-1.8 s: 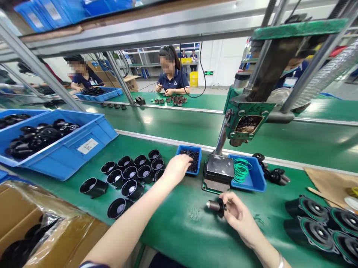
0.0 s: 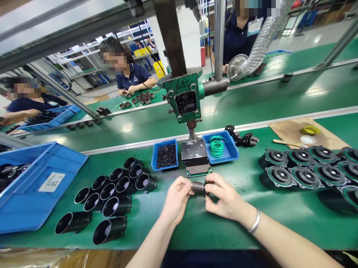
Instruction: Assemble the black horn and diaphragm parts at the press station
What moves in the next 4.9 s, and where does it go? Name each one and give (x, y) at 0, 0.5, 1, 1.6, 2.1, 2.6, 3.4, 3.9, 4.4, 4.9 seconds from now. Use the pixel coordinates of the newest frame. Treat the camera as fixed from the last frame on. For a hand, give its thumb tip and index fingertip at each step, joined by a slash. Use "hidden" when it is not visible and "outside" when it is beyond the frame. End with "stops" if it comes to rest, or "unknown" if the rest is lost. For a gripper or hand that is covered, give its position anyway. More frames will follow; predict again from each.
black rotor with impeller disc: (200, 188) (200, 186) (204, 185) (203, 184) (196, 204) (194, 199) (199, 196) (199, 195) (201, 194) (195, 195)
black cup-shaped housing: (145, 182) (145, 182) (145, 184) (175, 191) (180, 200) (193, 200) (199, 198) (200, 197) (200, 197) (196, 198)
green rubber O-ring: hidden hidden hidden hidden hidden hidden hidden hidden (217, 144) (195, 192)
left hand: (192, 182)/(187, 190) (191, 183)/(190, 185) (156, 186)/(150, 184) (178, 197)/(172, 185) (173, 195)/(176, 192) (199, 210)/(193, 186) (203, 208)/(194, 183) (203, 205)/(194, 184) (206, 207)/(194, 184) (188, 196)/(191, 196)
right hand: (209, 196)/(202, 194) (209, 194)/(208, 190) (210, 187)/(212, 182) (208, 185)/(211, 180) (199, 207)/(204, 200) (202, 205)/(194, 203) (204, 191)/(192, 189) (216, 150)/(217, 150) (219, 144)/(219, 146) (201, 197)/(201, 194)

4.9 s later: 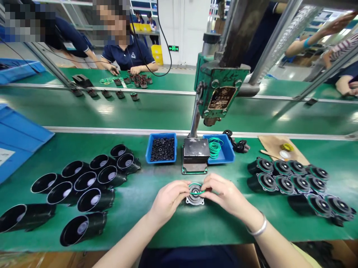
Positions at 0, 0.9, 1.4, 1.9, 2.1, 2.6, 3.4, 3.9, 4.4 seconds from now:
black rotor with impeller disc: (195, 194) (205, 198) hidden hidden hidden hidden hidden hidden hidden
black cup-shaped housing: (195, 196) (203, 200) (306, 203) (300, 203) (298, 203) (292, 203) stops
green rubber O-ring: (195, 190) (204, 199) hidden hidden hidden hidden hidden hidden hidden
black rotor with impeller disc: hidden hidden hidden (237, 146) (239, 150) (195, 188) (191, 187) (192, 185) (195, 180)
left hand: (187, 193)/(190, 194) (190, 205)/(194, 184) (193, 204)/(197, 187) (191, 205)/(197, 188) (190, 209)/(198, 191) (199, 199)/(195, 193) (172, 155)/(175, 154) (169, 154)/(171, 154) (165, 151)/(169, 149)
right hand: (201, 195)/(201, 193) (203, 207)/(205, 190) (297, 197)/(314, 191) (234, 150)/(235, 145) (238, 152)/(238, 148) (194, 194)/(190, 186) (198, 191)/(198, 185) (199, 190)/(198, 183) (201, 187)/(203, 179)

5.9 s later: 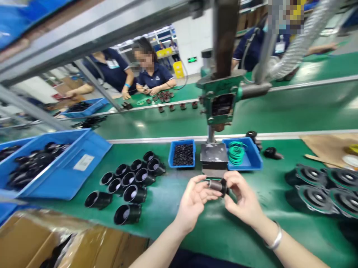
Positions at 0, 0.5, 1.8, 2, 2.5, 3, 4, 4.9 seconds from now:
black rotor with impeller disc: (219, 187) (220, 188) (218, 185) (217, 186) (220, 186) (215, 208) hidden (216, 195)
black cup-shaped housing: (127, 214) (130, 218) (178, 195) (180, 193) (179, 190) (194, 201) (208, 205) (215, 197)
left hand: (213, 203)/(208, 179) (141, 217)/(116, 212) (186, 204)/(176, 173) (191, 192)/(175, 184) (184, 191)/(181, 188) (194, 196)/(195, 191) (226, 202)/(223, 184) (219, 206)/(212, 184)
right hand: (227, 195)/(229, 190) (223, 195)/(229, 188) (223, 192)/(226, 186) (223, 192)/(226, 187) (225, 193)/(230, 186) (216, 212)/(221, 205) (191, 194)/(184, 178) (242, 154)/(241, 155)

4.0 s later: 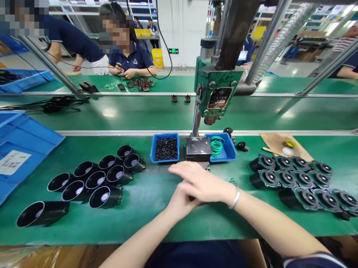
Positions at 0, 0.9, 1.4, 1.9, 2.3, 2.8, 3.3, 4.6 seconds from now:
black rotor with impeller disc: hidden (198, 187) (198, 187) (198, 187) (198, 186) (206, 186) hidden hidden
black cup-shaped housing: (191, 197) (197, 189) (197, 188) (198, 188) (198, 188) (206, 188) (274, 202) (287, 198)
green rubber O-ring: hidden hidden (217, 147) (198, 184) (198, 189) (206, 188) hidden hidden
black rotor with impeller disc: (242, 147) (242, 147) (242, 147) (242, 147) (242, 147) (242, 147) (242, 147) (193, 185)
left hand: (207, 191)/(204, 176) (200, 196)/(195, 177) (203, 201)/(192, 176) (193, 186)/(193, 187) (190, 188)/(192, 190) (194, 200)/(195, 177) (199, 200)/(204, 185) (192, 188)/(193, 184)
right hand: (179, 188)/(169, 173) (220, 148)/(219, 149) (221, 149)/(220, 151) (205, 188)/(206, 188) (203, 197)/(205, 190) (201, 201)/(204, 179) (265, 200)/(271, 190) (200, 189)/(197, 181)

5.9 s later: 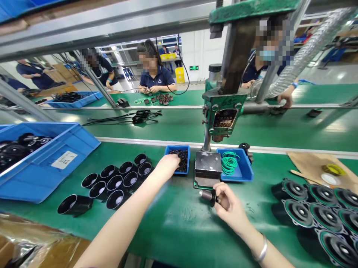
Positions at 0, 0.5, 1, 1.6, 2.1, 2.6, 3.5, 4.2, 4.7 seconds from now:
black rotor with impeller disc: (209, 197) (210, 197) (208, 200) (210, 200) (215, 195) (213, 198) (213, 194) (206, 218) (205, 209)
black cup-shaped housing: (146, 170) (146, 170) (146, 170) (146, 170) (150, 171) (163, 206) (176, 201) (184, 212) (200, 211)
small black washer: hidden (195, 186) (201, 195) hidden hidden hidden hidden hidden hidden
left hand: (178, 165)/(178, 169) (194, 189)/(192, 184) (204, 192)/(200, 198) (198, 210)/(198, 186) (152, 175)/(153, 177) (168, 219)/(157, 187) (185, 207)/(178, 179) (184, 208)/(187, 203) (208, 225)/(207, 197)
right hand: (213, 203)/(218, 199) (217, 205)/(221, 200) (218, 211)/(215, 208) (219, 210)/(221, 206) (218, 204)/(221, 201) (217, 207)/(220, 202) (216, 203)/(220, 200) (205, 225)/(212, 218) (214, 216)/(207, 212)

